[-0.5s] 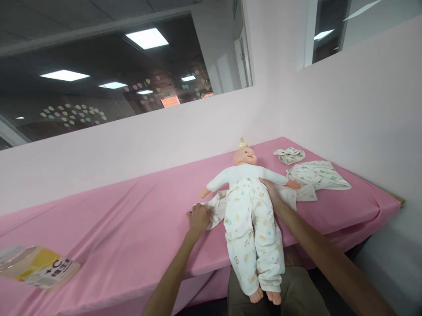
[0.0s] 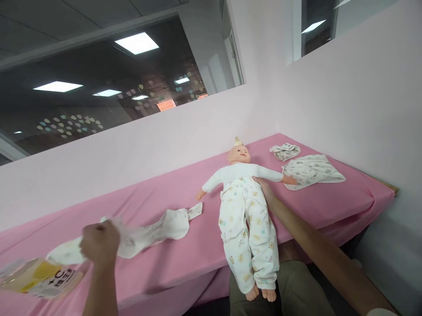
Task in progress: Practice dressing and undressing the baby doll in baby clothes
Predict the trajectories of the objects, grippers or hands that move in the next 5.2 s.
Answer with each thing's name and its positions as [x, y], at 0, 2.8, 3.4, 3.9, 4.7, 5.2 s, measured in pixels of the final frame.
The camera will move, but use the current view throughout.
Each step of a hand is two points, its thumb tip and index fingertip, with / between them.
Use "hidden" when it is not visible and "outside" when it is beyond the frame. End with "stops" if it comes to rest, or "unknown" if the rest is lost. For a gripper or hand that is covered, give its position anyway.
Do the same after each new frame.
baby doll with white cloth body: [241, 179] [239, 184] [239, 186] [239, 186] [237, 194] [237, 197]
white animal-print baby pants: [248, 228] [245, 226] [246, 230] [247, 230] [249, 244] [250, 250]
white animal-print baby shirt: [132, 237] [161, 226] stops
right hand: [252, 178]/[245, 179] [249, 188]/[252, 186] [248, 190]/[257, 194] [249, 189]/[256, 195] [254, 219]/[265, 216] [265, 250]/[260, 221]

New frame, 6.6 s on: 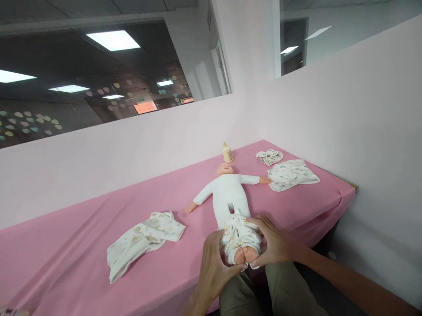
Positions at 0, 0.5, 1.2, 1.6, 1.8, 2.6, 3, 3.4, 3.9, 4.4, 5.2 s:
white animal-print baby pants: [241, 237] [243, 233] [248, 248] [257, 281] outside [278, 315] [249, 270] [284, 297] [251, 274] [282, 281] [158, 265]
left hand: [241, 264]/[223, 232] [237, 241]/[226, 230] [237, 250]/[229, 238] outside/[228, 271] outside/[231, 292] [218, 295]/[191, 277] outside [222, 225]/[208, 239] [226, 260]/[196, 202] outside/[282, 273] [153, 264]/[138, 244]
right hand: [255, 268]/[245, 222] [247, 241]/[246, 221] [252, 249]/[248, 230] [300, 289]/[256, 246] [292, 285]/[258, 252] [276, 234]/[276, 224] [267, 225]/[291, 220] [263, 200]/[280, 212] [259, 227]/[242, 195] [261, 172]/[259, 157] [262, 283]/[256, 275]

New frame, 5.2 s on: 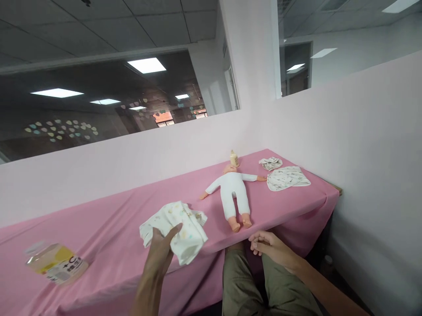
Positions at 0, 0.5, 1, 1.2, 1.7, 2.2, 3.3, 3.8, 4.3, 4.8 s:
white animal-print baby pants: [181, 231] [163, 233] [149, 234] stops
white leaf-print baby shirt: [288, 178] [288, 178] [288, 178] [288, 178] [288, 178] [255, 156] [234, 199] [235, 189] [227, 194] [237, 207]
right hand: [252, 243]/[249, 242] [254, 239]/[253, 240] [266, 214]/[265, 217] [265, 204]/[264, 208] [280, 184]/[285, 177] [289, 159]/[290, 160] [237, 179]/[235, 172] [257, 149]/[256, 151] [247, 176]/[248, 164] [244, 177]/[244, 184]

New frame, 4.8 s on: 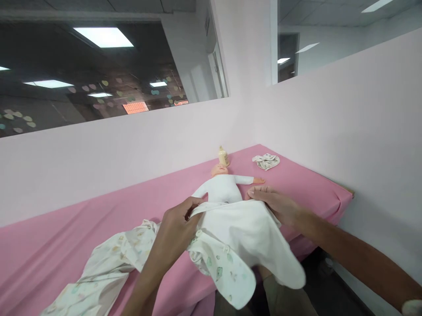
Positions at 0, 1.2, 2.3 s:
white leaf-print baby shirt: [241, 241] [232, 257] [200, 282]
left hand: [202, 210]/[207, 206] [200, 217]/[201, 213] [131, 254]/[127, 263]
right hand: [249, 192]/[249, 202] [239, 236]/[239, 241] [262, 238]/[260, 244]

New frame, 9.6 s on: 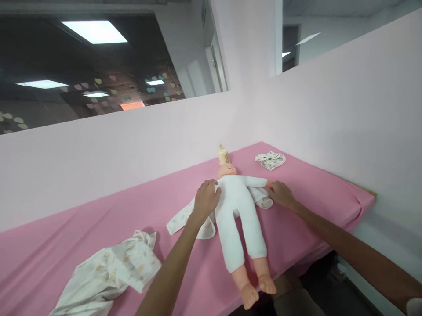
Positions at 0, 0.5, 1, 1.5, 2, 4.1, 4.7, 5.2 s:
baby doll with white cloth body: [233, 193] [226, 188] [223, 200] [225, 203] [226, 201] [225, 204] [228, 203] [228, 203]
white leaf-print baby shirt: [206, 219] [207, 201] [247, 197] [250, 201] [247, 205] [250, 185] [246, 193] [246, 193]
left hand: [218, 189]/[219, 185] [251, 185]/[253, 178] [244, 187]/[243, 186] [249, 192]/[246, 186] [259, 182]/[256, 177] [254, 182]/[251, 183] [211, 219]/[214, 221] [208, 224]/[209, 219]
right hand: [268, 188]/[268, 191] [264, 201]/[266, 200] [286, 178]/[285, 179] [267, 180]/[266, 179] [246, 189]/[247, 179] [252, 187]/[246, 178] [258, 213]/[266, 217] [255, 213]/[262, 218]

